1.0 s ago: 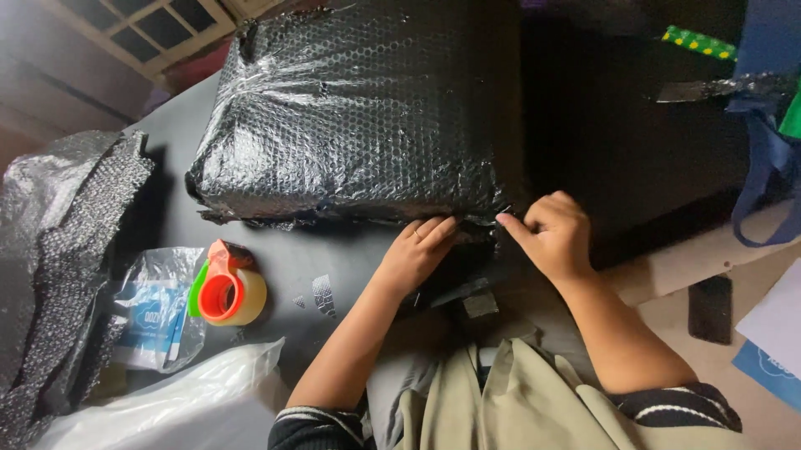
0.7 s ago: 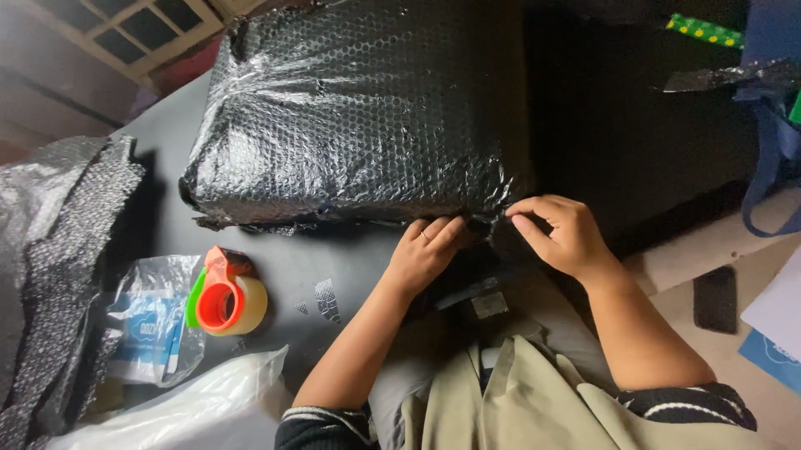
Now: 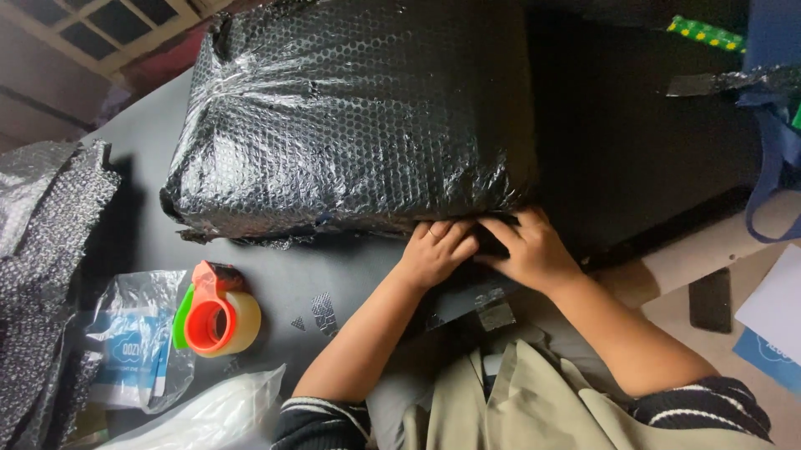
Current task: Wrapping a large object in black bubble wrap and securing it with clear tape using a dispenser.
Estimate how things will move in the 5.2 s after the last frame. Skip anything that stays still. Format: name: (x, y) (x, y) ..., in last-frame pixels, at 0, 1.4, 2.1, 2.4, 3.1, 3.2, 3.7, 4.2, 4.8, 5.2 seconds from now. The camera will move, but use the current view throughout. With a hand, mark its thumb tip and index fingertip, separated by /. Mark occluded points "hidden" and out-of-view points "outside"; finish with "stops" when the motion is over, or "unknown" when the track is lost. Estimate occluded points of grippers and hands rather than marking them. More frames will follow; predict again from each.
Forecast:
piece of clear tape: (494, 312) (494, 312) (496, 297) (467, 274) (483, 228) (480, 227) hidden hidden hidden hidden
left hand: (474, 242)/(472, 238) (465, 294)/(461, 284) (480, 304)/(485, 308) (444, 281)/(449, 281) (477, 244)/(479, 249) (468, 243)/(471, 249) (468, 244)/(480, 223) (468, 240)/(475, 233) (473, 247)/(469, 241) (483, 244)/(482, 235)
right hand: (475, 255)/(478, 220) (495, 208)/(536, 224) (492, 213)/(539, 223) (491, 215)/(538, 225) (496, 210)/(540, 225) (496, 212)/(542, 226) (502, 215)/(537, 223) (495, 228)/(542, 221) (535, 225)/(545, 203) (509, 229)/(539, 198)

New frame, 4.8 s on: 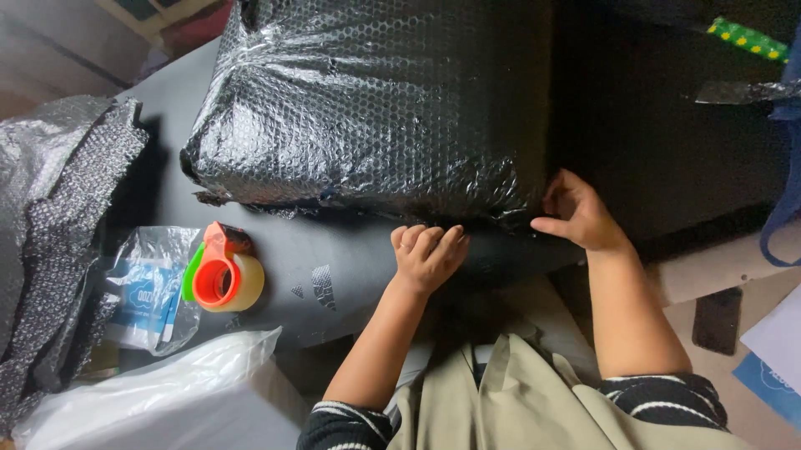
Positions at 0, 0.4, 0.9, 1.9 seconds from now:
left hand: (464, 235)/(461, 229) (474, 233)/(474, 224) (474, 231)/(475, 218) (476, 251)/(482, 221)
right hand: (532, 222)/(545, 200) (505, 223)/(539, 195) (485, 207)/(539, 208) (547, 190)/(556, 191)

